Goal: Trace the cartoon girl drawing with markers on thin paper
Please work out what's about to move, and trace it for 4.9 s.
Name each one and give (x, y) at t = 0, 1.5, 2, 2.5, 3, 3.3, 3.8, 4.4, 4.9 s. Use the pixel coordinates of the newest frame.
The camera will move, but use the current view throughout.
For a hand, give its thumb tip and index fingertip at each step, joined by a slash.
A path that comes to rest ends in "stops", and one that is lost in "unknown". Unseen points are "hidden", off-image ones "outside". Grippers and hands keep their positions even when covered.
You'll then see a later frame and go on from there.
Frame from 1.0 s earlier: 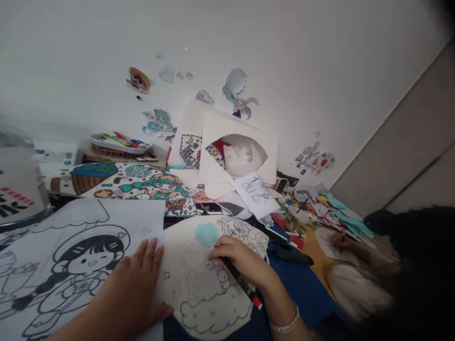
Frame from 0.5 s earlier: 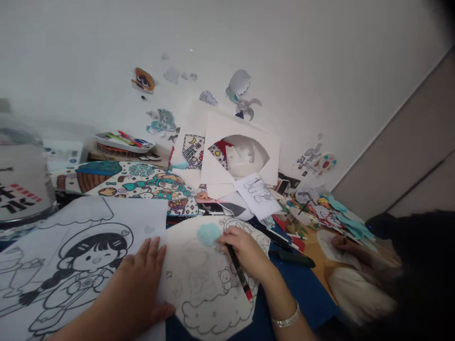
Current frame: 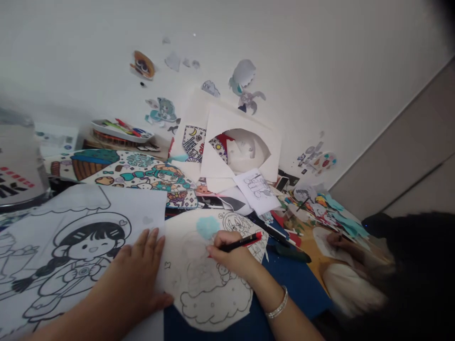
red and black marker: (239, 243) (237, 248) (249, 242) (240, 248) (238, 265) (235, 267) (239, 262) stops
left hand: (167, 286)/(162, 239) (166, 285)/(163, 238) (171, 302)/(165, 263) (173, 309)/(166, 263) (168, 302)/(167, 262) (168, 302)/(167, 260) (164, 300)/(166, 261) stops
right hand: (207, 250)/(219, 255) (211, 258)/(224, 262) (219, 235)/(226, 244) (216, 237)/(217, 232) (208, 279)/(222, 283) (206, 281)/(220, 286) (212, 275)/(223, 281) (213, 276)/(225, 281) (211, 276)/(227, 279)

